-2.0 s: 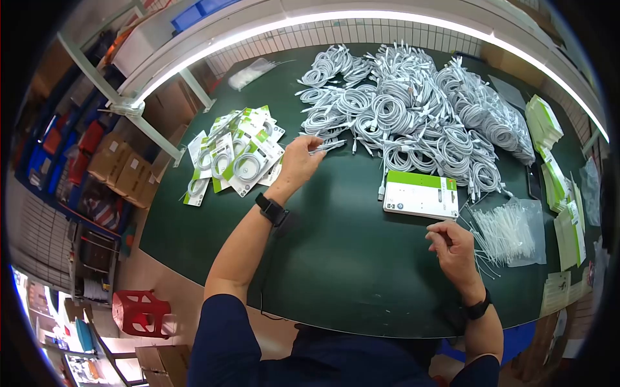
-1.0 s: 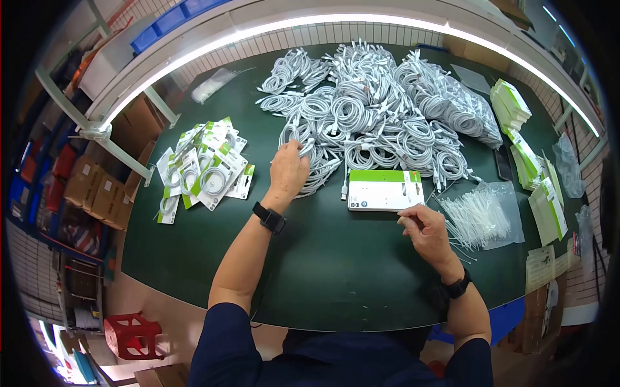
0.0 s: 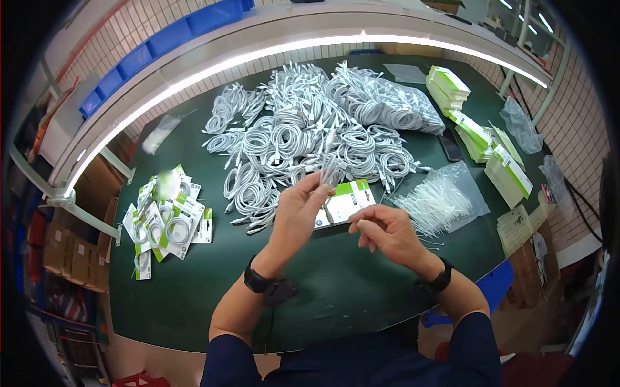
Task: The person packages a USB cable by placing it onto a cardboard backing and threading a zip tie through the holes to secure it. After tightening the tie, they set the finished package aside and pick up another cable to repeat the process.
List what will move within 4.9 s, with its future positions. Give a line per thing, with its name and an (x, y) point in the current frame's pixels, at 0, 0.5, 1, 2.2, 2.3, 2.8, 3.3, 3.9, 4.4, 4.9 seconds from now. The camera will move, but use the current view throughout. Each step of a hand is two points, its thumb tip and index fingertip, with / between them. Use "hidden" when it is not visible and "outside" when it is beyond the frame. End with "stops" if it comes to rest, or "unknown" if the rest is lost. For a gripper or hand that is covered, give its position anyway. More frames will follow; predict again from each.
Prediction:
coiled white USB cable: (329, 174) (357, 202) (371, 180) (334, 234) (336, 236) (345, 232) (337, 237) (339, 239) (336, 238) (356, 203)
left hand: (327, 189)/(332, 178) (360, 226)/(368, 218) (344, 212)/(331, 187) (332, 213)/(335, 216) (333, 217)/(337, 220) (344, 225)/(344, 211) (341, 229)/(342, 225) (341, 232)/(341, 225) (338, 239)/(332, 209) (380, 243)/(386, 205)
right hand: (360, 225)/(350, 221) (381, 190)/(364, 197) (392, 183)/(375, 177) (349, 224)/(337, 237) (349, 225)/(338, 238) (361, 210)/(354, 233) (352, 228)/(343, 237) (354, 229)/(347, 241) (350, 243)/(345, 247) (371, 209)/(360, 210)

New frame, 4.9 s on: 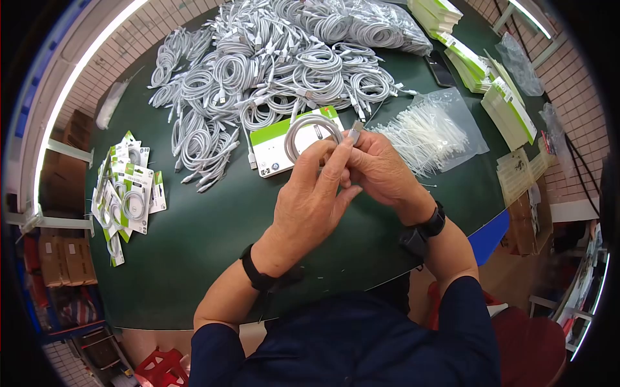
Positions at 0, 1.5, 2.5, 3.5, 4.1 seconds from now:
coiled white USB cable: (314, 140) (315, 168) (317, 177) (325, 161) (326, 141)
left hand: (352, 191)/(354, 142) (314, 205)/(325, 191) (325, 208)/(323, 197) (311, 199)/(326, 191) (319, 181)/(325, 172)
right hand: (337, 146)/(323, 149) (333, 201)/(319, 173) (339, 198)/(345, 181) (343, 191)/(338, 176) (340, 172)/(343, 161)

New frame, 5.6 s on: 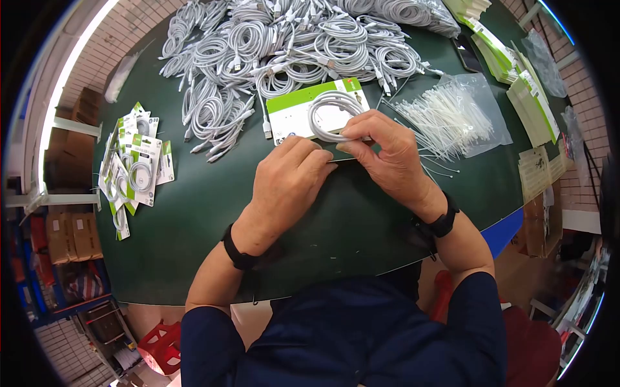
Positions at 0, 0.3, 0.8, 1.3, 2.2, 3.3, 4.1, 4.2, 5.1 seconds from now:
coiled white USB cable: (336, 116) (335, 117) (313, 154) (330, 132) (322, 154) (320, 162) (277, 112) (276, 112) (296, 141)
green and white cardboard backing card: (318, 162) (311, 166) (314, 170) (324, 144) (321, 162) (325, 167) (292, 116) (291, 117) (300, 132)
white zip tie: hidden hidden hidden hidden hidden hidden (397, 122) (395, 122) (388, 97)
left hand: (328, 168)/(328, 157) (335, 208)/(334, 197) (306, 189)/(316, 173) (324, 164)/(334, 152) (319, 155)/(321, 150) (319, 167)/(315, 153) (276, 118)/(262, 106) (275, 119)/(262, 107) (288, 143)/(284, 126)
right hand: (343, 147)/(347, 135) (343, 148)/(346, 137) (333, 183)/(334, 176) (343, 167)/(346, 156) (334, 184)/(333, 171) (341, 195)/(336, 181) (402, 130)/(406, 125) (402, 126)/(405, 124) (395, 104)/(392, 96)

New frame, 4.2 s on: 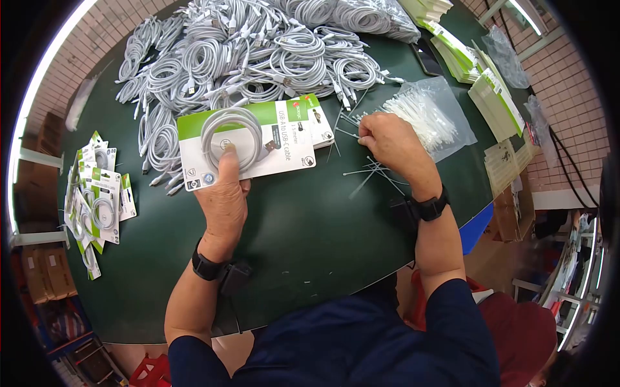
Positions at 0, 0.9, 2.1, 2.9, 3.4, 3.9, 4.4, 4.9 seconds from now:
coiled white USB cable: (232, 139) (256, 170) hidden hidden hidden hidden hidden hidden
green and white cardboard backing card: (248, 143) (258, 160) (353, 266) (354, 274) stops
white zip tie: (356, 136) (349, 113) (374, 189) (362, 225) (362, 222) (360, 218) (359, 217) (352, 241)
left hand: (232, 147)/(217, 134) (247, 173)/(242, 154) (326, 273)/(351, 258) (329, 278)/(361, 264) (330, 278)/(361, 264) stops
right hand: (363, 140)/(367, 137) (357, 120)/(353, 111) (374, 187)/(376, 179) (368, 226)/(366, 215) (366, 225)/(369, 208) (361, 220)/(366, 205) (359, 215)/(367, 201) (358, 238)/(357, 234)

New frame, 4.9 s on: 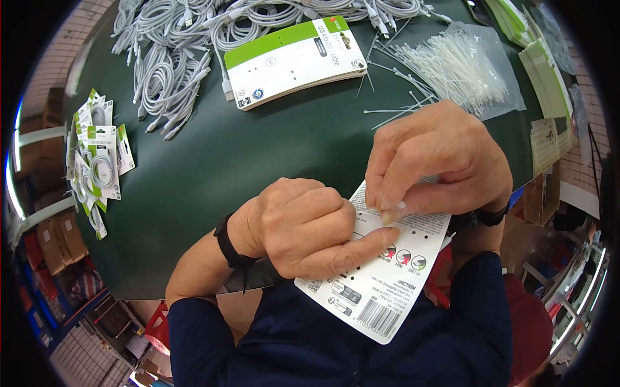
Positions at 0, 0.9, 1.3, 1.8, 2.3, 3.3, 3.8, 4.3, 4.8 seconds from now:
coiled white USB cable: hidden (303, 61) (329, 36) (332, 41) (340, 50) (333, 52) (336, 54) (349, 58) (345, 53)
green and white cardboard backing card: (377, 247) (310, 56) (337, 37) (325, 30) (333, 43) (327, 44) (332, 45) (346, 49) (337, 43)
white zip tie: (385, 211) (315, 141) (345, 114) (338, 136) (355, 131) (349, 150) (360, 144) (371, 59) (345, 104)
left hand: (347, 245)/(386, 234) (294, 68)/(288, 50) (321, 48)/(299, 20) (320, 52)/(306, 30) (323, 60)/(310, 23) (319, 51)/(305, 13) (326, 54)/(310, 11) (335, 60)/(330, 44) (336, 69)/(335, 47)
right hand: (393, 207)/(393, 202) (401, 115)/(432, 110) (363, 118)/(348, 99) (350, 145)/(332, 133) (349, 104)/(342, 89) (346, 131)/(351, 121) (338, 116)/(358, 107) (367, 79)/(369, 59) (364, 114)/(344, 94)

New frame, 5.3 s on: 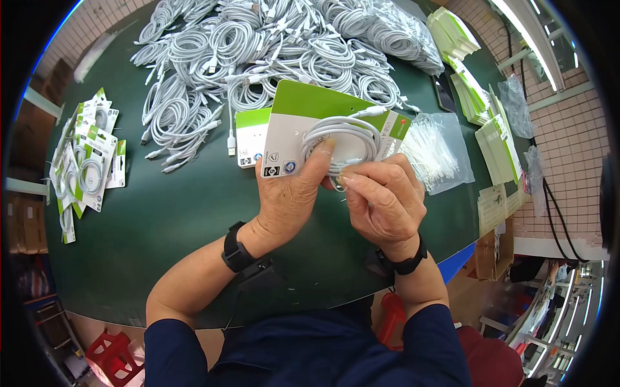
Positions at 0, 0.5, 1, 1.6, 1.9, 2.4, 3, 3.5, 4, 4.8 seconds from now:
coiled white USB cable: (341, 144) (340, 144) (340, 144) (342, 146) (343, 147) (344, 151) (354, 171) (359, 188) (363, 178) (350, 163)
green and white cardboard backing card: (335, 134) (335, 134) (334, 133) (336, 137) (337, 142) (343, 146) (359, 157) (364, 174) (369, 170) (362, 171)
white zip tie: (338, 185) (335, 185) (334, 186) (335, 184) (337, 182) (338, 188) (344, 203) (349, 216) hidden hidden
left hand: (332, 145)/(328, 134) (331, 149)/(329, 135) (329, 152)/(336, 136) (334, 151)/(332, 140) (331, 158)/(335, 145) (334, 165)/(346, 144) (349, 160)/(347, 143) (356, 177)/(352, 163) (361, 175)/(356, 161) (352, 175)/(347, 158)
right hand: (345, 179)/(349, 174) (341, 178)/(344, 173) (340, 179)/(343, 175) (344, 172)/(346, 169) (344, 174)/(345, 167) (344, 185)/(344, 175) (403, 132)/(395, 123) (381, 199)/(368, 170) (348, 200)/(354, 142) (384, 156)/(361, 143)

